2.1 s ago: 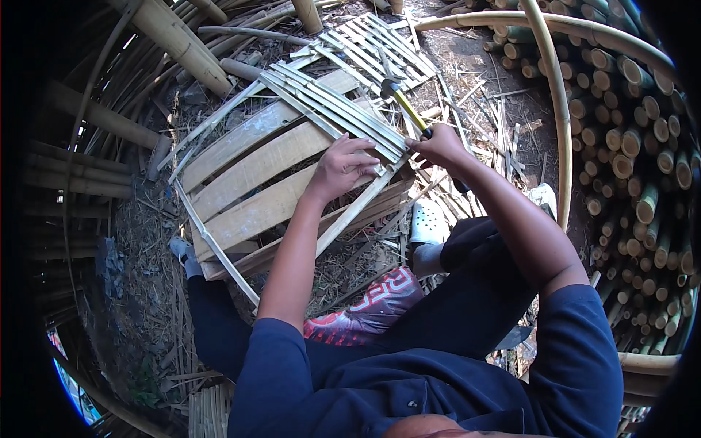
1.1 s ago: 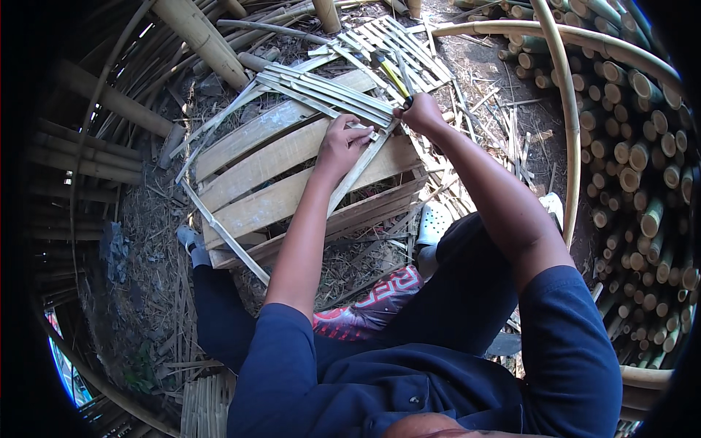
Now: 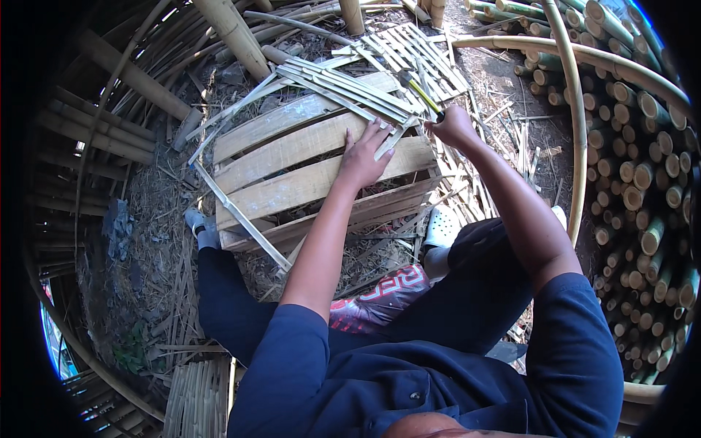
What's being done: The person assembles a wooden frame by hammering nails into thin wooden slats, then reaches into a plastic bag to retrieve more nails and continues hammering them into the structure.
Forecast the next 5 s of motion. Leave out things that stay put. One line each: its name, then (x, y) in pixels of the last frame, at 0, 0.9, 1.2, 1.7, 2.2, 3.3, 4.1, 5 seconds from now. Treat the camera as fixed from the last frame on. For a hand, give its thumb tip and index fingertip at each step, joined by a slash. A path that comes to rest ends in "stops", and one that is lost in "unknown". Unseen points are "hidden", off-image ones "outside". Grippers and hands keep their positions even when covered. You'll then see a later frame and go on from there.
claw hammer with yellow and black handle: (428, 101) (422, 123) (421, 124) (418, 123) (419, 118) (383, 104) (385, 104) (417, 127)
left hand: (392, 152)/(388, 127) (373, 137)/(375, 117) (374, 137)/(377, 118) (382, 141)/(388, 121) (377, 139)/(377, 118) (369, 136)/(375, 120) (371, 139)/(377, 121) (380, 141)/(376, 118)
right hand: (422, 125)/(442, 128) (426, 136)/(449, 157) (425, 135)/(449, 157) (421, 133)/(446, 154) (412, 140)/(425, 140) (388, 131)/(401, 122) (382, 120)/(403, 126) (426, 137)/(444, 156)

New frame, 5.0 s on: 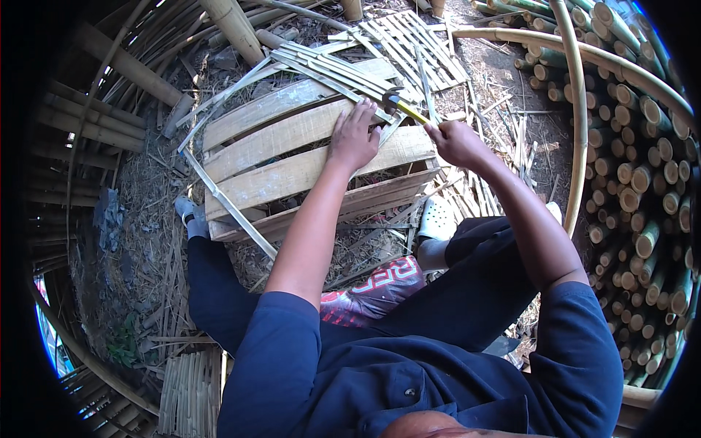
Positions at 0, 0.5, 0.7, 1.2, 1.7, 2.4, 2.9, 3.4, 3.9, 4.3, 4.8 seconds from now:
claw hammer with yellow and black handle: (416, 116) (422, 104) (420, 121) (421, 117) (426, 108) (423, 114) (421, 118) (426, 113) (418, 115) (432, 88) (412, 115)
right hand: (425, 127)/(443, 147) (429, 116)/(441, 140) (426, 130)/(443, 149) (425, 128)/(443, 151) (430, 120)/(443, 143) (429, 126)/(445, 150) (427, 127)/(443, 149) (430, 124)/(445, 147) (422, 126)/(440, 149) (429, 104)/(438, 127) (416, 123)/(437, 139)

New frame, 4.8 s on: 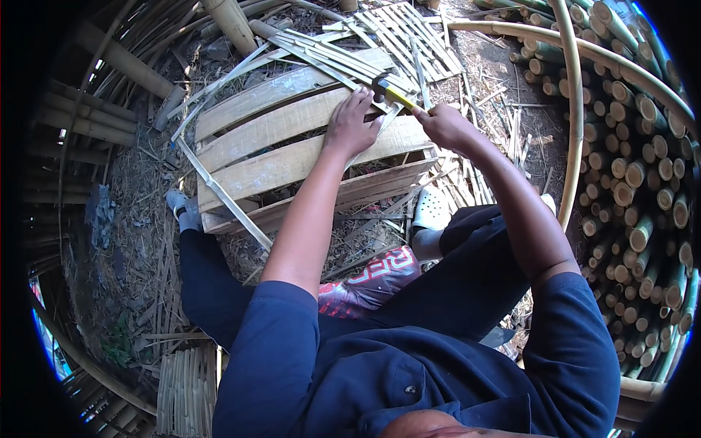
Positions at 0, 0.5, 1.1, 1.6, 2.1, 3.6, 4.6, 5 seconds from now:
claw hammer with yellow and black handle: (409, 104) (417, 76) (407, 72) (403, 80) (414, 96) (439, 90) (443, 102) (424, 113)
left hand: (379, 117)/(370, 94) (368, 113)/(367, 92) (363, 114)/(368, 92) (382, 117)/(369, 94) (386, 118)/(369, 94) (374, 76)/(379, 59) (372, 71)/(373, 60) (372, 72)/(372, 60)
right hand: (413, 111)/(433, 128) (421, 87)/(433, 94) (417, 81)/(407, 75) (422, 91)/(410, 87) (423, 103)/(411, 98) (459, 103)/(444, 97) (446, 112)/(460, 128) (431, 123)/(444, 136)

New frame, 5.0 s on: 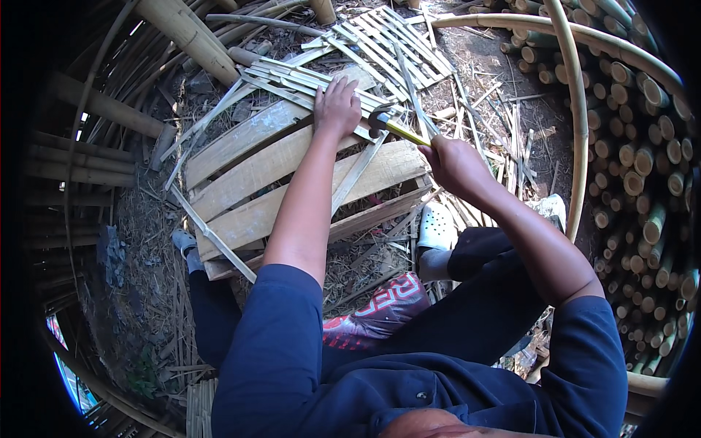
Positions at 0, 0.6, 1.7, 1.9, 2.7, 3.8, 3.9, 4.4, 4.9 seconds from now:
claw hammer with yellow and black handle: (413, 137) (412, 138) (377, 114) (372, 113) (379, 114) (410, 110) (402, 118) (406, 131) (405, 125)
left hand: (355, 94)/(353, 80) (354, 94)/(355, 79) (352, 96)/(355, 78) (346, 99)/(350, 81) (350, 99)/(347, 99) (350, 94)/(352, 80) stops
right hand: (422, 148)/(438, 158) (418, 147)/(436, 157) (365, 132)/(379, 130) (362, 131)/(378, 133) (374, 134)/(384, 134) (396, 116)/(416, 131) (396, 120)/(425, 149) (407, 133)/(430, 161) (406, 130)/(432, 160)

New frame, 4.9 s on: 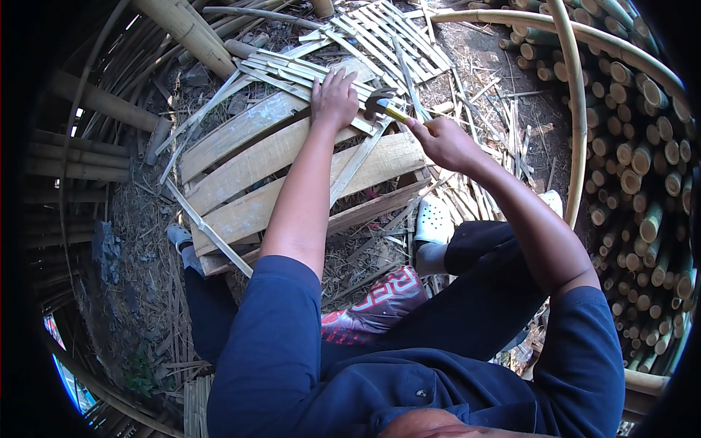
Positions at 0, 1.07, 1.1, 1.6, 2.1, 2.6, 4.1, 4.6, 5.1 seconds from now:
claw hammer with yellow and black handle: (405, 118) (411, 82) (406, 93) (399, 112) (408, 122) (398, 108) (379, 105) (380, 103) (401, 121)
right hand: (406, 123)/(432, 154) (403, 93)/(425, 136) (404, 92)/(424, 137) (395, 108)/(427, 146) (404, 116)/(430, 151) (382, 125)/(395, 127) (370, 130)/(389, 129) (367, 121)/(385, 128) (403, 124)/(425, 155)

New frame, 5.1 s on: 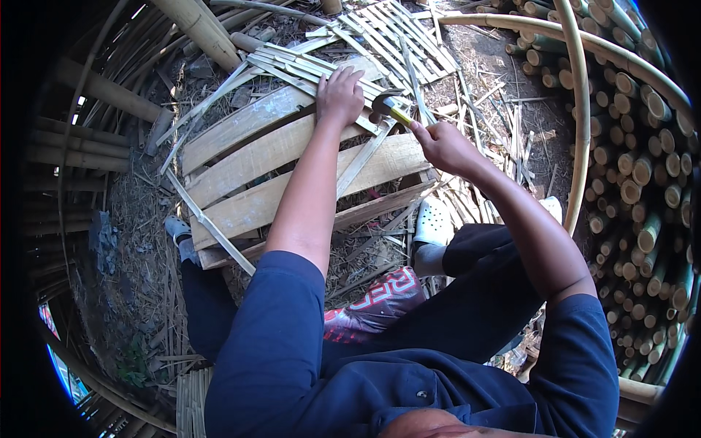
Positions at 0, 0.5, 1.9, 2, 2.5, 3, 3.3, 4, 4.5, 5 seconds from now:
claw hammer with yellow and black handle: (407, 122) (409, 127) (407, 118) (406, 110) (405, 113) (408, 114) (407, 125) (407, 122) (421, 96) (406, 120)
right hand: (409, 124)/(429, 156) (410, 128)/(430, 157) (407, 119)/(430, 151) (405, 111)/(426, 147) (409, 115)/(432, 148) (410, 118)/(430, 154) (406, 124)/(428, 158) (409, 122)/(430, 154) (418, 103)/(428, 138) (408, 126)/(427, 161)

